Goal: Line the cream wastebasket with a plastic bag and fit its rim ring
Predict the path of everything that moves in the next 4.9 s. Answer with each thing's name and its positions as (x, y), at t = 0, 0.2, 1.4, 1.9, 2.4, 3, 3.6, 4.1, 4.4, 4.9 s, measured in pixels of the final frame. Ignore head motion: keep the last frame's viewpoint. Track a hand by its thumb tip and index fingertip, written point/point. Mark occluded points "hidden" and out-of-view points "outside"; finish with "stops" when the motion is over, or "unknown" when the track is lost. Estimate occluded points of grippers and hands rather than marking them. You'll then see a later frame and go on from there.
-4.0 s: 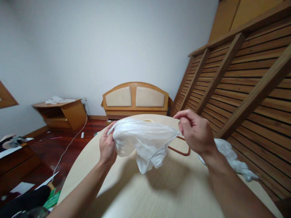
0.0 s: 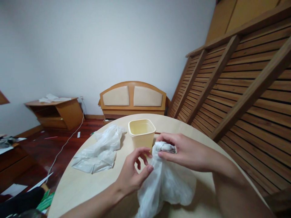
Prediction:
white plastic bag: (164, 179) (158, 180) (160, 178) (159, 177) (156, 176) (156, 177) (155, 173) (148, 157) (154, 163) (149, 159)
left hand: (152, 163)/(150, 152) (149, 155)/(148, 153) (139, 174)/(129, 151) (147, 153)/(144, 158) (147, 155)/(149, 153) (145, 160)/(150, 145) (133, 138)/(132, 137) (114, 129)/(117, 121) (145, 158)/(137, 131) (133, 140)/(129, 127)
right hand: (159, 154)/(157, 149) (151, 161)/(146, 152) (153, 146)/(149, 139) (160, 135)/(156, 123) (153, 131)/(155, 114) (146, 141)/(147, 137) (151, 137)/(153, 137) (168, 118)/(168, 110) (161, 144)/(155, 135) (161, 132)/(157, 130)

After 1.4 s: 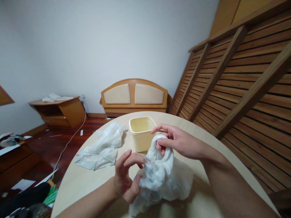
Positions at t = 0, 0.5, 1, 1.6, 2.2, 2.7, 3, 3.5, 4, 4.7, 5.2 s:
white plastic bag: (161, 177) (160, 176) (157, 174) (157, 175) (156, 170) (149, 155) (155, 161) (150, 157) (151, 165) (156, 132) (151, 104)
left hand: (140, 172)/(129, 149) (148, 150)/(146, 156) (148, 153)/(150, 151) (147, 158)/(151, 142) (134, 136)/(133, 134) (114, 127)/(117, 118) (146, 155)/(138, 129) (134, 138)/(130, 125) (144, 150)/(150, 140) (150, 159)/(148, 140) (137, 115)/(133, 104)
right hand: (154, 144)/(150, 137) (162, 132)/(157, 120) (154, 128)/(156, 111) (147, 138)/(148, 134) (151, 135)/(154, 135) (170, 115)/(169, 107) (162, 142)/(156, 133) (162, 129)/(158, 127) (149, 134)/(148, 133) (171, 112)/(161, 107) (159, 109)/(156, 93)

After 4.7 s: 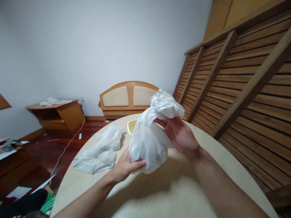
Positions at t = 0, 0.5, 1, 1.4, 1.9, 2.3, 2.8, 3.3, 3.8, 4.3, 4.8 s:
white plastic bag: (152, 133) (146, 106) (147, 112) (158, 118) (158, 118) (154, 125) (155, 128) (152, 126) (161, 147) (164, 145) (160, 141)
cream wastebasket: (131, 128) (131, 128) (131, 128) (131, 128) (150, 145) (146, 148) (147, 154) stops
left hand: (147, 160)/(145, 142) (132, 118)/(130, 107) (142, 121)/(140, 121) (149, 124)/(146, 119) (146, 126)/(149, 117) (146, 131)/(142, 137) (147, 128)/(147, 118) (134, 109)/(135, 114) (151, 139)/(146, 156) (157, 139)/(149, 138) (139, 126)/(138, 128)
right hand: (165, 114)/(156, 110) (154, 111)/(151, 96) (142, 119)/(138, 117) (153, 127)/(149, 124) (154, 125)/(147, 121) (150, 129)/(151, 132) (159, 138)/(150, 128) (167, 131)/(164, 122) (179, 125)/(174, 134) (173, 124)/(177, 126) (183, 118)/(187, 119)

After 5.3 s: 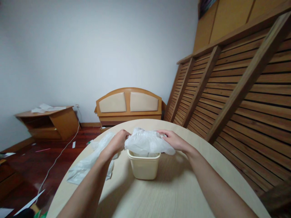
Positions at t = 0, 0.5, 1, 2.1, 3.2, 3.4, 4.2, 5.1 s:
white plastic bag: (147, 143) (147, 146) (145, 160) (145, 161) (146, 162) (146, 162) (146, 167) (149, 169)
left hand: (128, 143)/(131, 144) (136, 134)/(134, 132) (135, 144)/(126, 157) (133, 136)/(132, 138) (129, 125)/(129, 126) (133, 137)/(126, 122) (143, 171)/(128, 139) (140, 174)/(125, 137)
right hand: (158, 139)/(152, 137) (158, 140)/(154, 136) (160, 165)/(169, 176) (156, 138)/(152, 139) (158, 128)/(150, 129) (164, 148)/(154, 126) (150, 172)/(155, 140) (155, 178)/(153, 145)

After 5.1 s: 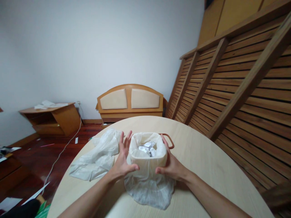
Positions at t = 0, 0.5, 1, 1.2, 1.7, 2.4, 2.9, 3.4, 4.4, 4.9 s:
white plastic bag: (149, 165) (151, 169) stops
brown rim ring: (166, 141) (164, 139) (166, 135) (173, 124) (151, 142) (150, 146) stops
left hand: (140, 170)/(125, 133) (149, 181)/(148, 151) (137, 171)/(130, 138) (128, 158)/(128, 138) (133, 158)/(136, 144) (133, 156)/(135, 146) (131, 157)/(135, 149) (132, 160)/(137, 149) stops
right hand: (155, 174)/(154, 141) (169, 147)/(159, 141) (170, 142)/(167, 142) (175, 139)/(171, 136) (163, 160)/(155, 156) (157, 161)/(152, 158) (158, 161)/(158, 160) (162, 162)/(158, 152) (163, 161)/(157, 155) (163, 162)/(156, 159)

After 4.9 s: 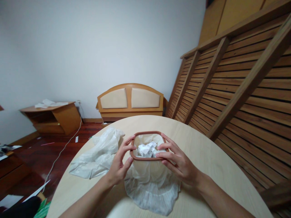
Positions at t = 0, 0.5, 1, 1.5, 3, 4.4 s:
white plastic bag: (150, 170) (150, 170) (153, 163) (138, 127) (118, 125) (118, 125)
cream wastebasket: (149, 164) (149, 164) (151, 157) (137, 124) (117, 123) (117, 123)
brown rim ring: (149, 145) (149, 147) (151, 140) (134, 115) (116, 115) (116, 115)
left hand: (132, 157)/(137, 149) (135, 161)/(137, 150) (143, 153)/(142, 148) (135, 120)/(133, 120) (150, 150)/(150, 143) (150, 150)/(150, 143)
right hand: (163, 161)/(156, 157) (163, 161)/(155, 157) (165, 149)/(161, 137) (167, 149)/(168, 141) (157, 148)/(157, 142) (157, 149)/(157, 142)

